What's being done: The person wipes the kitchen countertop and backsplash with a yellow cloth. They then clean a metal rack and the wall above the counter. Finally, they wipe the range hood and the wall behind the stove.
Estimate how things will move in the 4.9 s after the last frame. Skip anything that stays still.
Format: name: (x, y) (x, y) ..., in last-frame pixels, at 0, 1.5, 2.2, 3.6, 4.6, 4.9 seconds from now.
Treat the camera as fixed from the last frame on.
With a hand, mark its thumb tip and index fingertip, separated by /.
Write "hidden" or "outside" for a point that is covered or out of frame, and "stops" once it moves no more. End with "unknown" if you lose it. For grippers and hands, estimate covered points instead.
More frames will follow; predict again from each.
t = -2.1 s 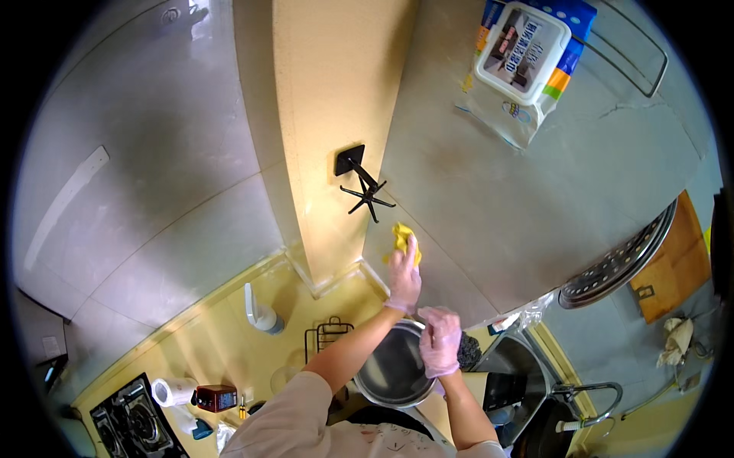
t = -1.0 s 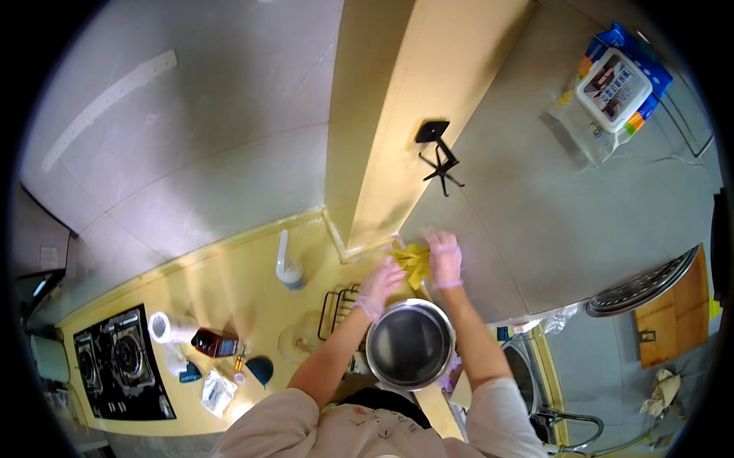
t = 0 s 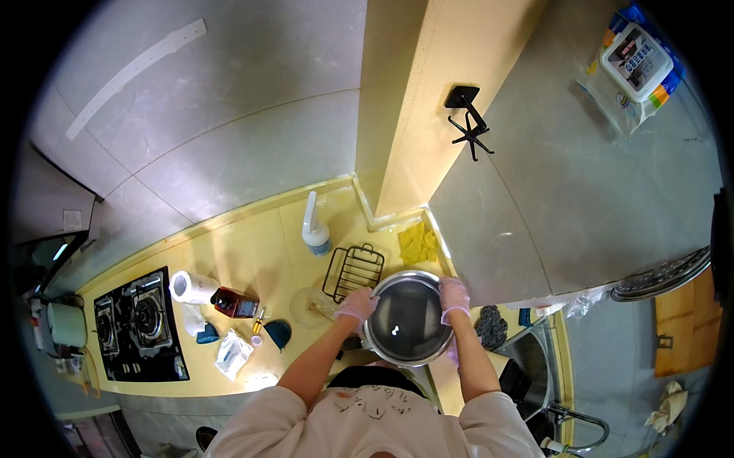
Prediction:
yellow cloth: (417, 243) (421, 241) (460, 177) (482, 168) (522, 270) (471, 296)
stainless steel basin: (408, 318) (367, 295) stops
left hand: (378, 297)/(369, 298) (327, 280)/(320, 284) stops
right hand: (441, 285)/(442, 283) (412, 252)/(411, 247) (450, 192)/(451, 179) (479, 195)/(477, 169) (517, 290)/(519, 265) (472, 314)/(469, 296)

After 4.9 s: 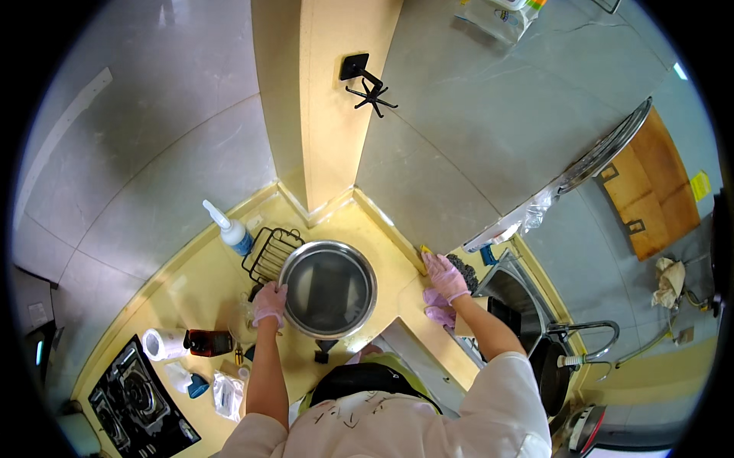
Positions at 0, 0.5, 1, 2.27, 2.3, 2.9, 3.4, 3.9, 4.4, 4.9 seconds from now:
yellow cloth: (428, 254) (424, 279) (418, 259) (411, 258) (410, 257) (416, 265) (421, 270) (408, 257) (350, 199) (350, 230)
left hand: (285, 286)/(277, 293) (284, 285)/(275, 291) (286, 288)/(277, 294) (286, 289)/(277, 297) (286, 290)/(277, 298) (283, 290)/(274, 295) (312, 264)/(302, 254) (385, 271)/(381, 271) (348, 251)/(348, 254) (344, 254)/(346, 256)
right hand: (436, 271)/(426, 255) (424, 298)/(419, 285) (410, 270)/(410, 262) (415, 266)/(417, 257) (415, 267)/(417, 257) (418, 272)/(420, 266) (426, 281)/(428, 272) (409, 268)/(411, 260) (343, 210)/(342, 204) (351, 223)/(358, 221)

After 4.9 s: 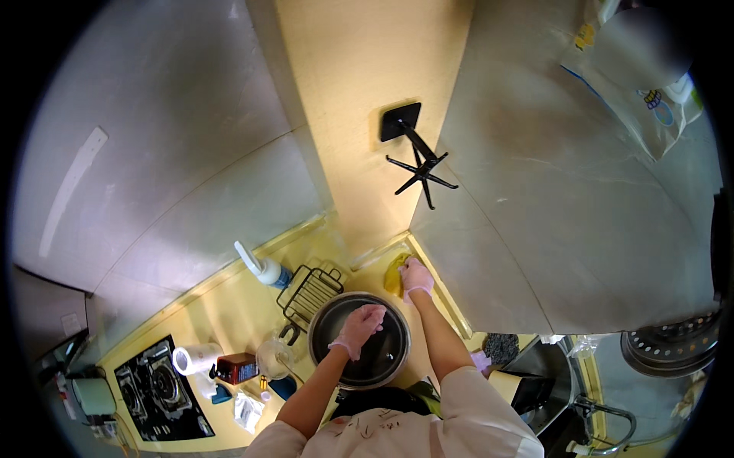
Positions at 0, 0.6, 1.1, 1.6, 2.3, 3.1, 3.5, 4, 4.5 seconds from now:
yellow cloth: (397, 274) (400, 244) (398, 243) (396, 260) (398, 254) (404, 245) (409, 254) (405, 241) (413, 243)
left hand: (382, 311)/(385, 311) (373, 314)/(377, 314) (373, 316)/(377, 314) (368, 316)/(372, 313) (356, 322)/(360, 317) (385, 320)/(388, 318) (387, 315)/(390, 312) (401, 239)/(402, 239) (404, 238)/(406, 237)
right hand: (398, 267)/(407, 264) (402, 252)/(405, 237) (392, 247)/(389, 240) (397, 254)/(395, 248) (394, 252)/(388, 244) (410, 254)/(409, 239) (416, 259)/(415, 250) (410, 261)/(411, 241) (402, 264)/(411, 231)

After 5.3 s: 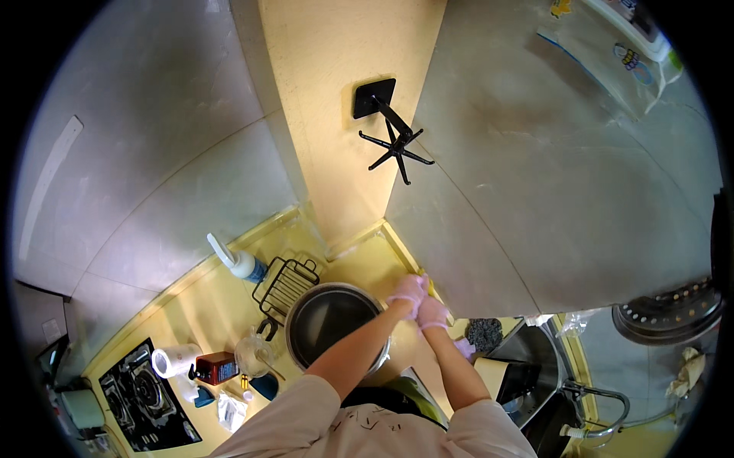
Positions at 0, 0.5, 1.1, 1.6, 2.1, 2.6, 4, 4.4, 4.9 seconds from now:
yellow cloth: (425, 281) (419, 276) (352, 239) (297, 208) (318, 249) (296, 210) (283, 221) (294, 204) (298, 206)
left hand: (425, 279)/(421, 286) (412, 276)/(413, 275) (342, 246)/(345, 248) (306, 209)/(299, 202) (336, 253)/(335, 251) (304, 212)/(300, 212) (270, 224)/(270, 227) (308, 201)/(302, 198) (310, 210)/(310, 201)
right hand: (418, 303)/(429, 281) (415, 295)/(419, 268) (350, 263)/(347, 237) (387, 276)/(382, 258) (414, 309)/(413, 297) (447, 323)/(444, 314) (345, 307)/(331, 295) (361, 313)/(353, 307) (370, 326)/(358, 316)

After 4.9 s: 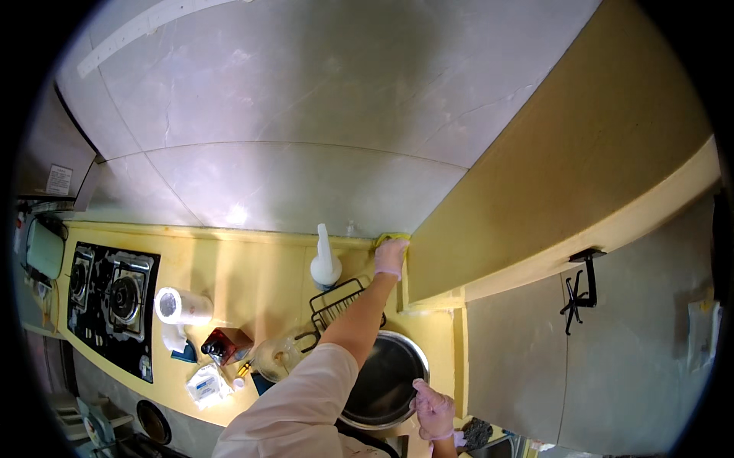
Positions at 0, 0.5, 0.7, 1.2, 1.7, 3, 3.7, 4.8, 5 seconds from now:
yellow cloth: (392, 239) (396, 246) (397, 246) (402, 248) (402, 250) (391, 243) (382, 245) (416, 316) (433, 317)
left hand: (402, 250)/(406, 242) (391, 252)/(394, 244) (392, 250)/(397, 241) (400, 254)/(398, 244) (401, 258)/(401, 243) (396, 251)/(393, 247) (382, 251)/(382, 246) (418, 404)/(423, 388) (393, 426)/(394, 407)
right hand: (418, 395)/(414, 382) (384, 279)/(398, 258) (382, 272)/(399, 253) (379, 280)/(392, 272) (386, 310)/(393, 299) (383, 324)/(385, 311) (413, 339)/(414, 336) (411, 322)/(416, 312) (414, 323)/(421, 316)

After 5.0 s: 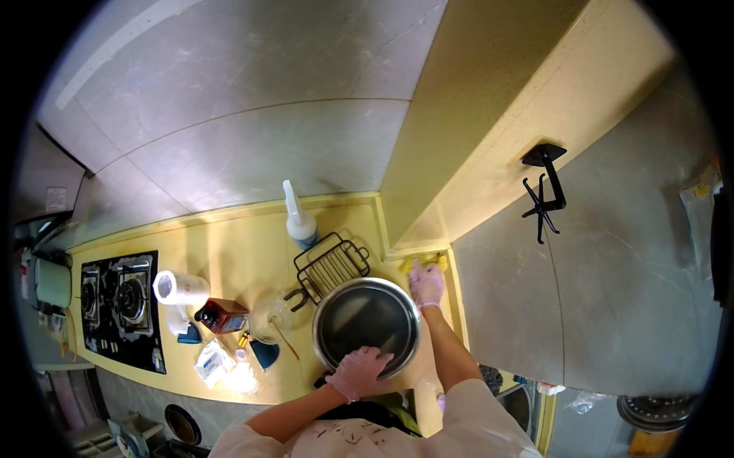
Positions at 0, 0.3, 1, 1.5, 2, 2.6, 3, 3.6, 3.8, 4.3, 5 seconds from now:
yellow cloth: (422, 264) (420, 263) (420, 264) (432, 297) (437, 321) (427, 265) (416, 267) (430, 260) (430, 259) (429, 265) (420, 269)
stainless steel basin: (367, 329) (363, 329) (340, 343) stops
left hand: (389, 377)/(389, 357) (368, 384)/(366, 374) (332, 394)/(333, 385) (333, 396)/(334, 378) (329, 391)/(332, 376) (326, 394)/(328, 382) (321, 394)/(322, 383) (340, 391)/(343, 380) (400, 343)/(402, 324) (424, 272)/(423, 268) (395, 282)/(390, 272)
right hand: (404, 273)/(409, 265) (408, 269)/(412, 257) (407, 270)/(425, 257) (425, 305)/(445, 294) (436, 323)/(444, 311) (425, 270)/(432, 267) (410, 271)/(414, 266) (427, 271)/(434, 258) (429, 273)/(435, 259) (422, 276)/(437, 258) (415, 277)/(419, 259)

